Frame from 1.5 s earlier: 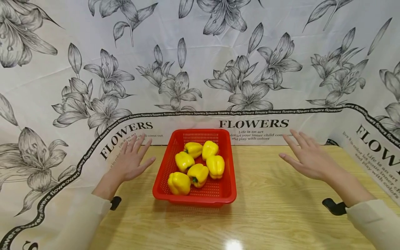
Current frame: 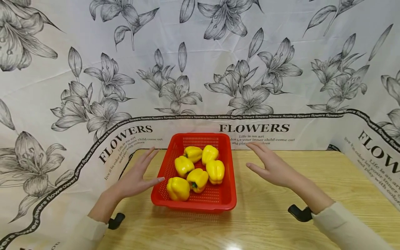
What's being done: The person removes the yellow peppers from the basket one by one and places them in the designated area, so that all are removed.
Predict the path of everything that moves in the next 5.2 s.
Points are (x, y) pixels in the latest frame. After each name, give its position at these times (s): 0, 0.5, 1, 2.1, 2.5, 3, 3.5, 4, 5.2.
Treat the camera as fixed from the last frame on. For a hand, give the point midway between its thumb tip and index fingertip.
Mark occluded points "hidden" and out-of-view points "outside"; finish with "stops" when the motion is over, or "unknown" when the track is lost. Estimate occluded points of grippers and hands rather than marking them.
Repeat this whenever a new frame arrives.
yellow bell pepper: (216, 172) (216, 172) (216, 172) (212, 169) (212, 170) (211, 172) (210, 172) (209, 165) (216, 155)
left hand: (168, 163) (170, 169) (171, 174) (175, 181) (175, 181) unknown
right hand: (251, 153) (238, 157) (226, 162) (214, 169) (215, 169) (213, 172) (212, 171) (213, 164) (222, 151)

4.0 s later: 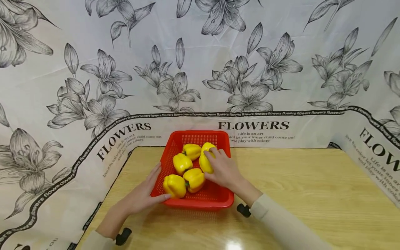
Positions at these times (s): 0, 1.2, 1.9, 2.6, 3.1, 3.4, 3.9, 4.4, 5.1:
yellow bell pepper: (207, 162) (213, 153) (229, 153) (241, 153) (246, 153) (246, 154) (245, 155) stops
right hand: (211, 162) (220, 149) (236, 147) (249, 149) (255, 148) (254, 148) (252, 149) stops

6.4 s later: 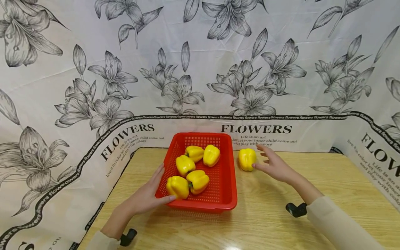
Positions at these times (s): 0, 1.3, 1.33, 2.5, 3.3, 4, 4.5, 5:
yellow bell pepper: (198, 181) (198, 181) (198, 181) (198, 181) (196, 183) (199, 186) (198, 179) (204, 167)
right hand: (260, 154) (234, 162) (233, 163) (205, 180) (200, 185) (201, 185) (201, 180) (209, 163)

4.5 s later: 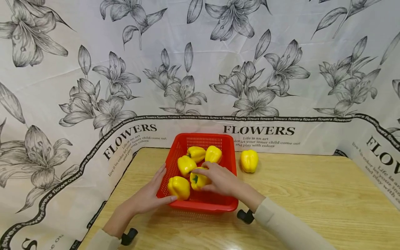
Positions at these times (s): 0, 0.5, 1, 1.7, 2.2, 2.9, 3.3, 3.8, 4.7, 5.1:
yellow bell pepper: (200, 179) (206, 168) (219, 160) (243, 160) (260, 156) (269, 157) (271, 161) stops
right hand: (202, 181) (210, 164) (225, 154) (248, 152) (266, 148) (275, 148) (277, 153) stops

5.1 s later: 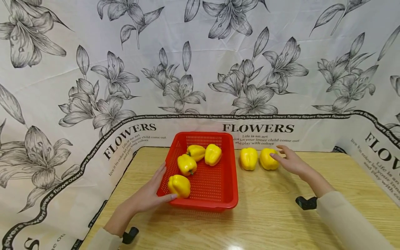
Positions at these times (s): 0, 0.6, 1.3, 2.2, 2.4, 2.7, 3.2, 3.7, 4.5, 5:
yellow bell pepper: (179, 186) (179, 186) (179, 186) (179, 186) (179, 186) (179, 186) (177, 191) (177, 188) (182, 180) (201, 172)
right hand: (279, 149) (266, 150) (234, 156) (200, 171) (196, 175) (190, 178) (185, 183) (187, 187) (190, 176) (210, 169)

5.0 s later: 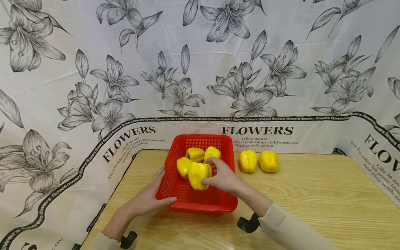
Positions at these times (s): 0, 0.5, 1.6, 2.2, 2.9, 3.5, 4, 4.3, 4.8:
yellow bell pepper: (200, 175) (223, 166) (270, 157) (291, 156) (291, 162) stops
right hand: (209, 172) (231, 163) (277, 152) (298, 153) (300, 158) (304, 155) (307, 156) (311, 154) (305, 152)

